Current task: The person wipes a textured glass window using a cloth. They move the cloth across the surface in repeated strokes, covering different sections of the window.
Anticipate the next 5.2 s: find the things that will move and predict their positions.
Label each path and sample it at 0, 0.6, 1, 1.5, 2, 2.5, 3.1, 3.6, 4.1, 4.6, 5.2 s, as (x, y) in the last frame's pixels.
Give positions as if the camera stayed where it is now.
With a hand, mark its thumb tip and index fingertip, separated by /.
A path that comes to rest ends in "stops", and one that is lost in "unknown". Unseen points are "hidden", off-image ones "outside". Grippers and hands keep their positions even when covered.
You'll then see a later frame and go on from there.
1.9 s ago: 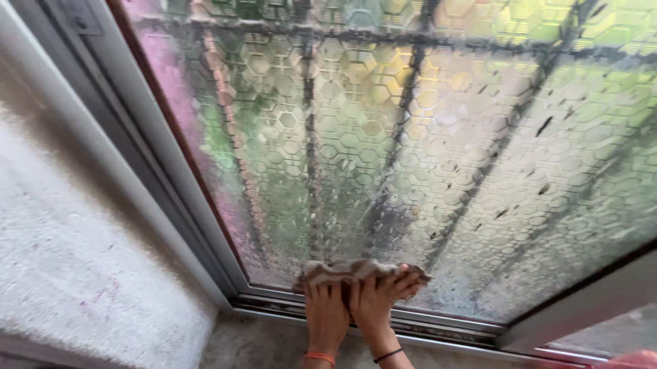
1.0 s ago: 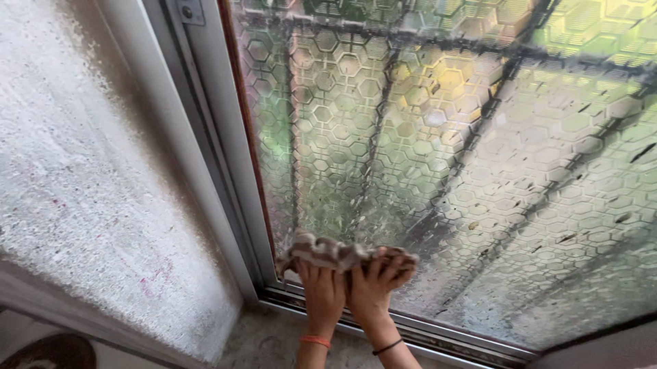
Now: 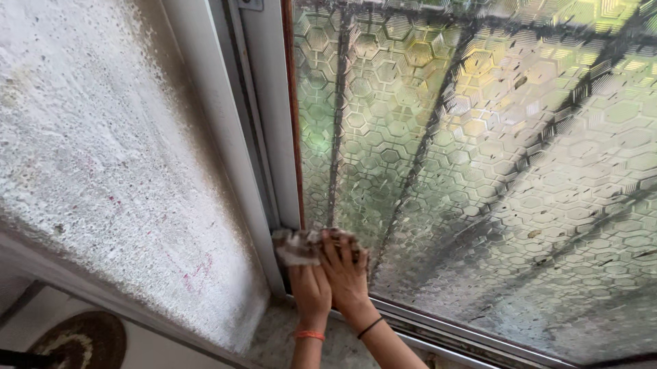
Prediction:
brown striped cloth: (318, 246) (389, 301) (470, 290) (538, 322) (497, 285) (526, 329) (558, 294) (380, 267) (446, 254) (372, 275) (340, 242)
left hand: (318, 260)/(313, 242) (410, 309)/(393, 307) (506, 315)/(469, 272) (539, 344)/(529, 327) (529, 313)/(500, 281) (565, 368)/(527, 315) outside/(593, 297) (376, 269)/(351, 253) (446, 266)/(436, 245) (364, 286)/(361, 274) (339, 258)/(328, 244)
right hand: (323, 266)/(320, 241) (405, 322)/(401, 299) (462, 299)/(497, 284) (547, 333)/(597, 322) (497, 281)/(534, 270) (524, 340)/(592, 347) (558, 307)/(610, 297) (390, 288)/(389, 266) (449, 263)/(488, 258) (378, 293)/(380, 276) (342, 254)/(346, 237)

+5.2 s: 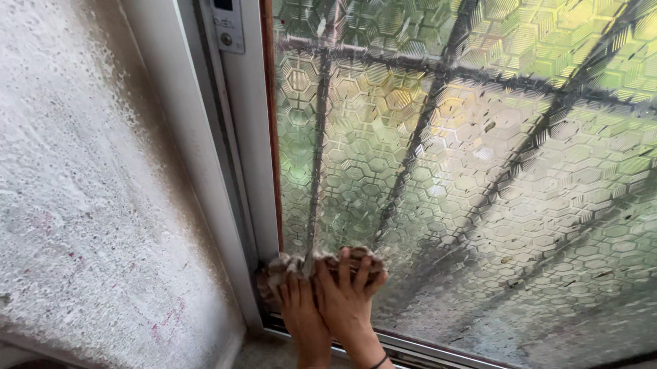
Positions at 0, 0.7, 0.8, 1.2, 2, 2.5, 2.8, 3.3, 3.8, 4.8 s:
brown striped cloth: (320, 271) (348, 261) (322, 267) (374, 304) (374, 306) (306, 289) (387, 323) (474, 287) (446, 324) (522, 306)
left hand: (319, 287)/(307, 272) (336, 270)/(328, 252) (315, 275)/(312, 266) (376, 318)/(372, 315) (379, 321)/(372, 314) (310, 302)/(298, 289) (405, 339)/(394, 318) (499, 301)/(485, 277) (440, 353)/(430, 320) (548, 350)/(528, 312)
right hand: (322, 283)/(326, 265) (354, 279)/(368, 265) (327, 280)/(331, 266) (388, 322)/(397, 304) (387, 325)/(391, 306) (314, 309)/(308, 290) (405, 346)/(412, 325) (475, 288)/(544, 299) (451, 326)/(490, 324) (536, 314)/(597, 320)

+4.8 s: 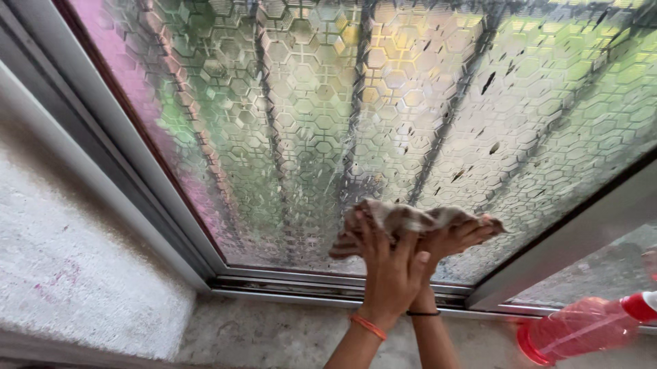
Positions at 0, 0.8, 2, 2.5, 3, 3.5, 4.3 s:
brown striped cloth: (413, 223) (370, 240) (293, 226) (336, 231) (254, 246) (271, 219) (285, 238)
left hand: (425, 254)/(414, 227) (382, 264)/(367, 232) (277, 236)/(261, 216) (329, 246)/(316, 221) (244, 256)/(231, 240) (257, 229)/(242, 215) (276, 236)/(264, 235)
right hand: (430, 229)/(476, 225) (362, 254)/(397, 238) (298, 243)/(304, 225) (353, 232)/(384, 223) (264, 262)/(262, 248) (279, 232)/(288, 219) (300, 260)/(303, 236)

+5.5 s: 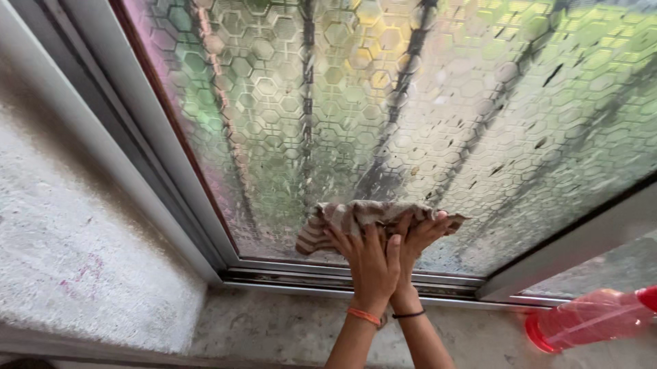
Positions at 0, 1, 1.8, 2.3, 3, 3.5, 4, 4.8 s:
brown striped cloth: (378, 220) (458, 252) (477, 251) (342, 209) (403, 187) (347, 246) (283, 165) (458, 120)
left hand: (396, 236)/(372, 221) (496, 280)/(472, 249) (503, 277)/(485, 247) (329, 217)/(310, 199) (395, 206)/(385, 183) (333, 259)/(318, 240) (272, 163)/(251, 151) (454, 123)/(433, 81)

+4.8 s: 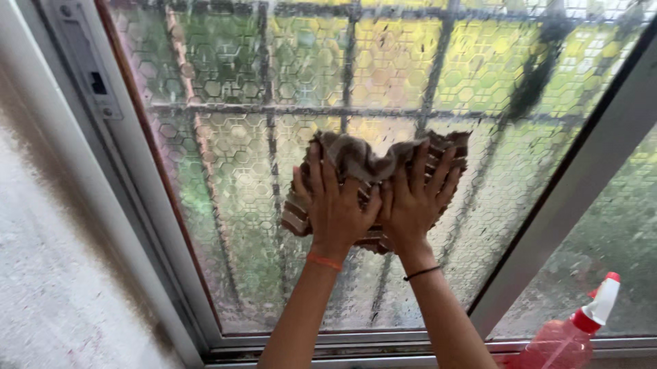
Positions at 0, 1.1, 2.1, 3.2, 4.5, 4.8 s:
brown striped cloth: (378, 184) (436, 213) (333, 34) outside outside outside
left hand: (373, 186)/(356, 161) (445, 210)/(449, 186) (327, 9)/outside outside outside outside
right hand: (388, 178)/(400, 155) (443, 209)/(469, 184) (342, 14)/outside outside outside outside

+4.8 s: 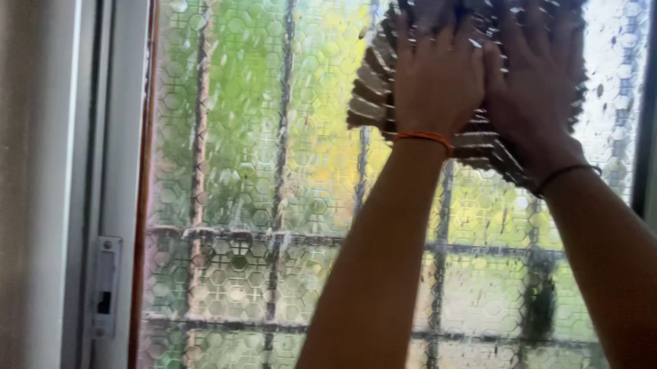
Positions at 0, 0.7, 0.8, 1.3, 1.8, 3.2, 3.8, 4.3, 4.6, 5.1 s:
brown striped cloth: (474, 87) (315, 105) (244, 110) (411, 123) (517, 131) (453, 27) (508, 133) (261, 82) (245, 79) outside
left hand: (476, 51)/(465, 13) (312, 64)/(304, 41) (236, 83)/(227, 47) (410, 91)/(397, 59) (524, 110)/(529, 69) outside (516, 94)/(521, 41) (250, 60)/(213, 14) (228, 57)/(194, 11) outside
right hand: (489, 52)/(504, 5) (327, 64)/(341, 33) (247, 82)/(260, 41) (425, 102)/(437, 57) (535, 107)/(566, 68) unknown

